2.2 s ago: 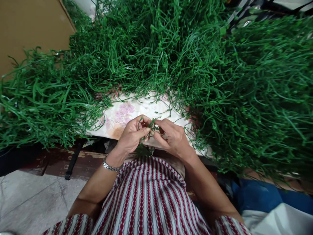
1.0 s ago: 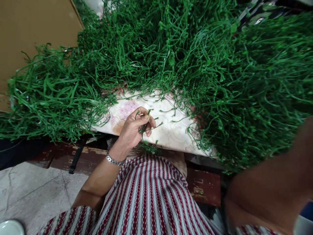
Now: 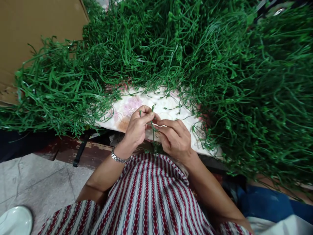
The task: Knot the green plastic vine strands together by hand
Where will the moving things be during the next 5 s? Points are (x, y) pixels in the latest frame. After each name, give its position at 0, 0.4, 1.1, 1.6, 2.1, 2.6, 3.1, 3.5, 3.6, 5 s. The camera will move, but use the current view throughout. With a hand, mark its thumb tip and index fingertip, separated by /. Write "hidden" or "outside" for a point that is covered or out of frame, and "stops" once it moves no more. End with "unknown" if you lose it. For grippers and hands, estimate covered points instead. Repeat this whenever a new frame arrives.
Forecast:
green plastic vine strand: (154, 125) (157, 129) (155, 127) (156, 126) (154, 127) (154, 127) (154, 128) (153, 128) (153, 128) (165, 152)
left hand: (155, 113)/(150, 113) (146, 111)/(154, 114) (159, 122)/(154, 115) (157, 123)/(152, 121) (160, 127)/(156, 121) (156, 124)/(149, 111) (156, 126)/(152, 111) (157, 131)/(154, 115) (155, 131)/(154, 115) (169, 151)/(170, 137)
right hand: (159, 131)/(157, 130) (163, 128)/(163, 129) (158, 131)/(154, 123) (159, 130)/(157, 124) (161, 131)/(155, 125) (157, 132)/(159, 131) (158, 133)/(156, 130) (158, 134)/(155, 130) (156, 135)/(154, 129) (168, 156)/(167, 154)

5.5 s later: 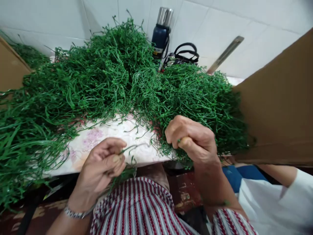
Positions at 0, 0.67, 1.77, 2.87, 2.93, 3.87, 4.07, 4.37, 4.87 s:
green plastic vine strand: (122, 163) (111, 158) (117, 148) (120, 155) (122, 155) (115, 157) (116, 158) (113, 160) (118, 157)
left hand: (120, 154)/(122, 144) (111, 139)/(111, 133) (112, 143)/(116, 144) (118, 155)/(123, 156) (117, 157)/(122, 159) (117, 152)/(119, 152) (115, 154)/(119, 152) (112, 157)/(117, 155) (113, 158)/(118, 159)
right hand: (179, 138)/(175, 146) (144, 156)/(141, 143) (120, 151)/(119, 135) (125, 154)/(118, 149) (126, 155)/(120, 153) (116, 161)/(116, 152) (117, 161)/(118, 155) (118, 160)/(115, 156) (122, 157)/(116, 155)

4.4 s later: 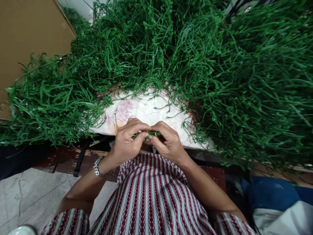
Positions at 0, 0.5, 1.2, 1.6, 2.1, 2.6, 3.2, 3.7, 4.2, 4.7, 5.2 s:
green plastic vine strand: (146, 135) (150, 134) (150, 154) (145, 148) (147, 134) (148, 138) (138, 139) (144, 126) (146, 125) (148, 129) (148, 133)
small bunch of green vine sprigs: hidden hidden hidden (163, 146) (157, 130) (156, 136) (148, 144) (156, 132) (154, 131) (159, 131) (159, 136)
left hand: (145, 131)/(150, 131) (145, 133)/(150, 135) (146, 151)/(140, 156) (146, 146)/(142, 150) (150, 129)/(148, 132) (153, 132)/(151, 135) (146, 119)/(141, 121) (153, 115)/(149, 117) (150, 113)/(149, 113) (144, 130)/(147, 131) (147, 134)/(148, 136)
right hand: (150, 136)/(148, 131) (153, 135)/(148, 131) (159, 149)/(158, 156) (160, 148)/(161, 153) (150, 133)/(149, 131) (147, 139)/(147, 144) (147, 144)/(148, 149) (151, 130)/(149, 123) (148, 131)/(146, 127) (152, 131)/(151, 128) (151, 135)/(151, 134)

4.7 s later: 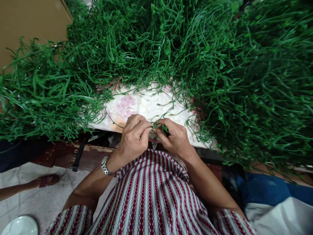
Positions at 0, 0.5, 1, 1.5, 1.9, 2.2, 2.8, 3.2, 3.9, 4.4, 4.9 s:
green plastic vine strand: (152, 127) (152, 131) (153, 134) (152, 154) (150, 162) (121, 142) (147, 127) (148, 127) (143, 126) (130, 121) (143, 116)
small bunch of green vine sprigs: (164, 129) (163, 134) (160, 137) (172, 157) (174, 166) (214, 155) (158, 132) (154, 134) (155, 136) (163, 131) (162, 129)
left hand: (148, 127)/(152, 129) (151, 131)/(152, 134) (153, 135)/(153, 141) (146, 156)/(144, 167) (142, 161)/(146, 173) (126, 146)/(130, 152) (149, 128)/(148, 127) (147, 127)/(148, 128) (147, 126)/(141, 128) (134, 118)/(129, 120) (145, 119)/(141, 122)
right hand: (156, 129)/(155, 126) (156, 133)/(155, 132) (157, 136)/(157, 139) (165, 158)/(169, 164) (167, 165)/(167, 168) (191, 153)/(187, 157) (148, 133)/(146, 129) (147, 134)/(145, 134) (145, 137)/(147, 140) (157, 131)/(154, 136) (153, 130)/(152, 120)

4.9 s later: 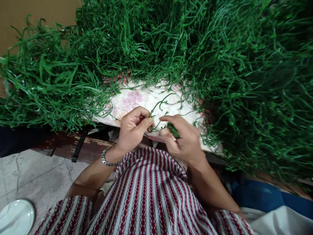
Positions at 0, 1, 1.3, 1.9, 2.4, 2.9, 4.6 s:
green plastic vine strand: (152, 114) (90, 102) (47, 77) outside hidden hidden hidden
small bunch of green vine sprigs: (172, 130) (192, 172) (204, 134) (193, 133) (201, 120) (187, 117) (181, 112)
left hand: (154, 118)/(150, 120) (128, 111)/(122, 118) unknown
right hand: (163, 130)/(161, 119) (172, 157)/(174, 165) (191, 131)/(189, 133) (183, 129)/(177, 128) (195, 117)/(180, 117) (181, 119)/(179, 108) (175, 110)/(174, 105)

